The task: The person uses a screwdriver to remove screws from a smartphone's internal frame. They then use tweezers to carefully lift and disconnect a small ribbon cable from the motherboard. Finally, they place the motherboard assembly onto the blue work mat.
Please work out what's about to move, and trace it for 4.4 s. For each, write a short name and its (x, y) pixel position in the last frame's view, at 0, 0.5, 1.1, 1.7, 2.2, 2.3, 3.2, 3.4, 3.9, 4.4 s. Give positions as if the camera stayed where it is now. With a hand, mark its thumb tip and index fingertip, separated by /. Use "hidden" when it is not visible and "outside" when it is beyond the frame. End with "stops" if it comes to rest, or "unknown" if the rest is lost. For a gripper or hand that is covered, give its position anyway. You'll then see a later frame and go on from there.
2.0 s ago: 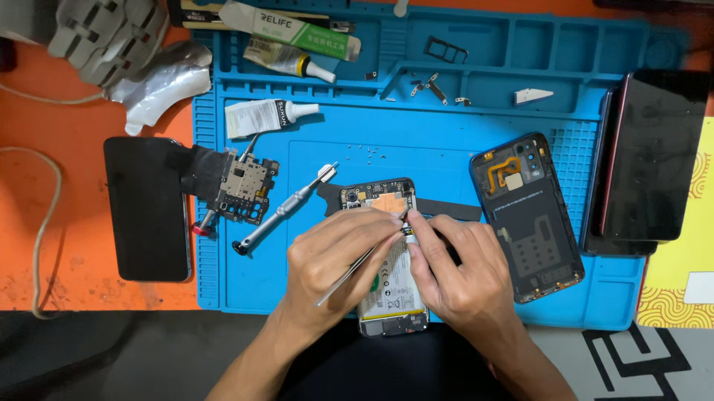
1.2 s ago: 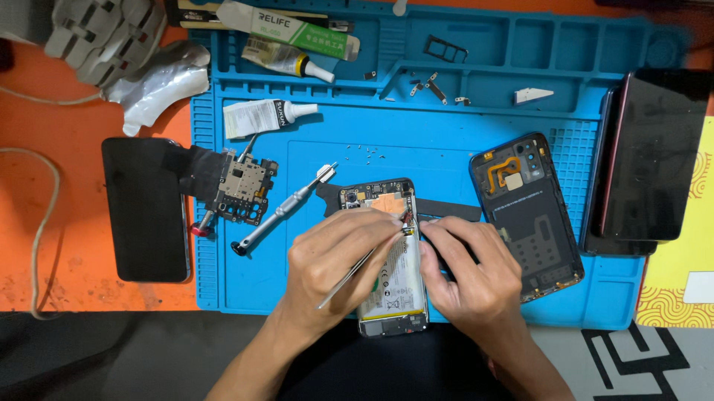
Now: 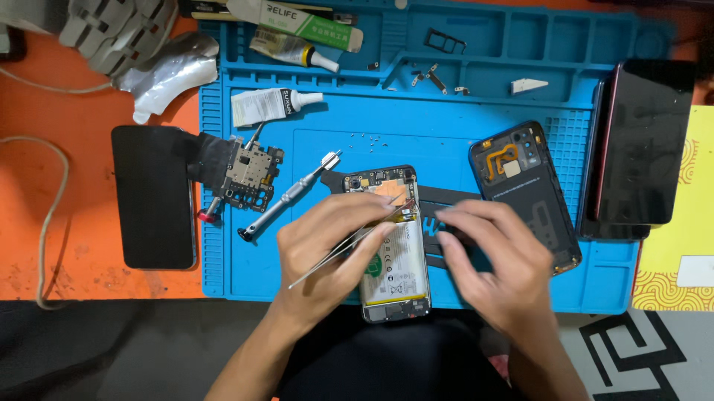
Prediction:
metal tweezers: (340, 250) (349, 272) (346, 277) (345, 269) (344, 268) (344, 267) (344, 264) (345, 264) (287, 276) (259, 277)
left hand: (392, 225)/(389, 212) (390, 243)/(393, 231) (384, 247)/(391, 229) (384, 244)/(385, 224) (384, 247)/(384, 222) (384, 244)/(384, 222) (385, 243)/(385, 219) (386, 244)/(383, 218) (321, 249)/(317, 238) (289, 251)/(293, 242)
right hand: (442, 230)/(440, 215) (433, 255)/(431, 260) (427, 240)/(432, 248) (425, 219)/(423, 230) (413, 200)/(418, 216) (412, 199)/(418, 215) (422, 206)/(418, 215) (421, 205)/(417, 215) (396, 253)/(424, 210) (352, 289)/(398, 223)

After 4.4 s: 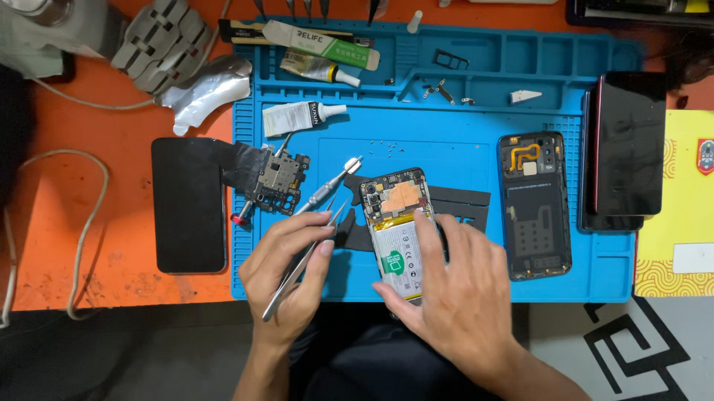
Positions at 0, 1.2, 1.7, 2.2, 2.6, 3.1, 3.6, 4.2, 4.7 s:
metal tweezers: (302, 265) (287, 251) (289, 227) (286, 228) (282, 232) (285, 233) (292, 254) (323, 249) (326, 246)
opened smartphone with exposed battery: (402, 241) (427, 219) (425, 218) (422, 217) (422, 217) (422, 216) (423, 219) stops
left hand: (328, 240)/(332, 232) (319, 238)/(316, 225) (321, 236)/(319, 222) (322, 235)/(320, 222) (321, 236)/(321, 222) (322, 236)/(322, 221) (331, 243)/(326, 231) (311, 266)/(312, 253) (301, 215)/(290, 216)
right hand: (377, 284)/(422, 216) (434, 261)/(419, 186) (418, 260)/(411, 187) (418, 255)/(390, 192) (414, 252)/(387, 192) (414, 253)/(387, 194) (415, 256)/(398, 193) (424, 261)/(430, 189) (421, 261)/(433, 190)

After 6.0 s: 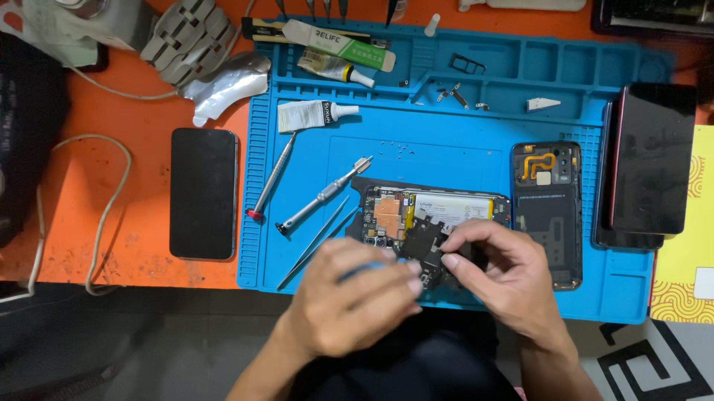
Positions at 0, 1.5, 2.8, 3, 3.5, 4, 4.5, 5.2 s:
metal tweezers: (314, 247) (314, 247) (314, 247) (314, 247) (314, 247) (314, 247) (314, 247) (323, 225)
opened smartphone with exposed battery: (436, 216) (426, 221) (416, 226) (412, 228) (414, 230) (416, 230) (415, 228) (424, 224)
black motherboard cover with graphite film: (427, 245) (393, 223) (387, 221) stops
left hand: (418, 307)/(416, 283) (379, 253)/(375, 189) (378, 249)/(372, 201) (378, 248)/(361, 196) (376, 250)/(365, 204) (377, 251)/(373, 200) (378, 250)/(380, 201) (329, 232)/(330, 200)
right hand: (449, 256)/(448, 250) (399, 259)/(405, 198) (392, 249)/(396, 194) (389, 248)/(395, 197) (390, 246)/(395, 202) (392, 245)/(396, 203) (393, 245)/(398, 203) (392, 245)/(391, 199)

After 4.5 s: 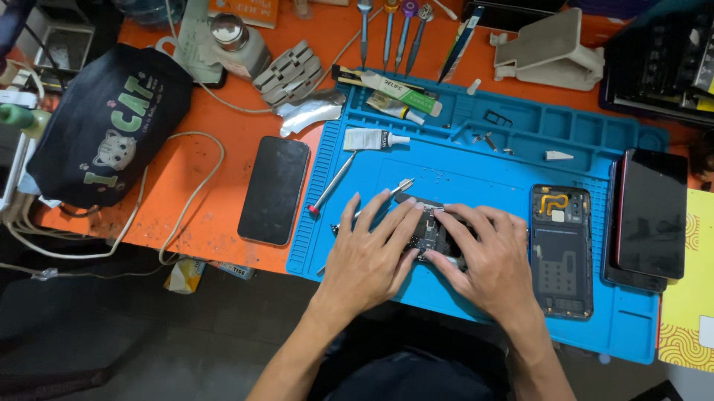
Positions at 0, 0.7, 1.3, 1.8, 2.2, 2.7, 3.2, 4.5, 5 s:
metal tweezers: (321, 270) (352, 237) (376, 212) (367, 170) (347, 194) stops
opened smartphone with exposed battery: (448, 237) (455, 236) (458, 235) (458, 235) (458, 234) (460, 236) (460, 235) (468, 240) (473, 238)
left hand: (416, 250)/(424, 207) (376, 231)/(383, 202) (372, 219)/(361, 222) (356, 165)/(348, 180) (424, 249)/(415, 200) (422, 252)/(415, 199) (415, 244)/(414, 200) (428, 256)/(416, 203) (433, 252)/(418, 196)
right hand: (427, 250)/(436, 214) (427, 250)/(430, 211) (426, 255)/(437, 211) (427, 256)/(436, 208) (426, 255)/(435, 208) (431, 253)/(440, 205) (443, 246)/(441, 211) (439, 272)/(465, 207) (544, 254)/(556, 237)

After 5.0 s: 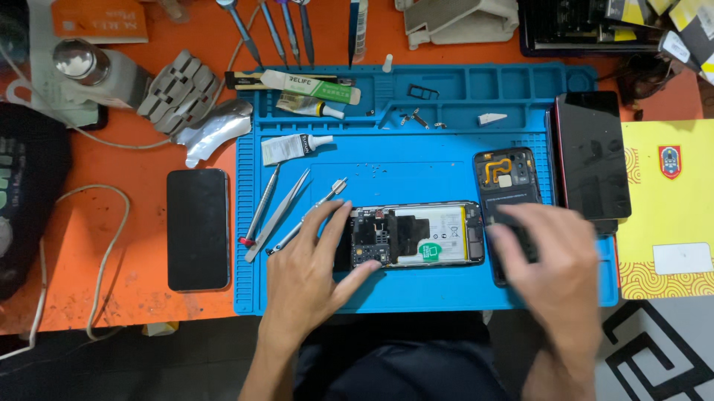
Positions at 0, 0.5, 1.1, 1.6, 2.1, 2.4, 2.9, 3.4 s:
phone back cover with orange flex cable: (510, 204) (511, 216) (508, 205) (506, 184) (506, 178) (506, 185) (504, 218) (504, 218)
left hand: (379, 260)/(349, 204) (369, 254)/(345, 212) stops
right hand: (493, 230)/(501, 211) (544, 223)/(551, 222) (558, 207)/(553, 214) (560, 170)/(563, 178) (557, 161)/(560, 165) (545, 168)/(552, 169) (438, 134)/(443, 120) (422, 136)/(425, 128)

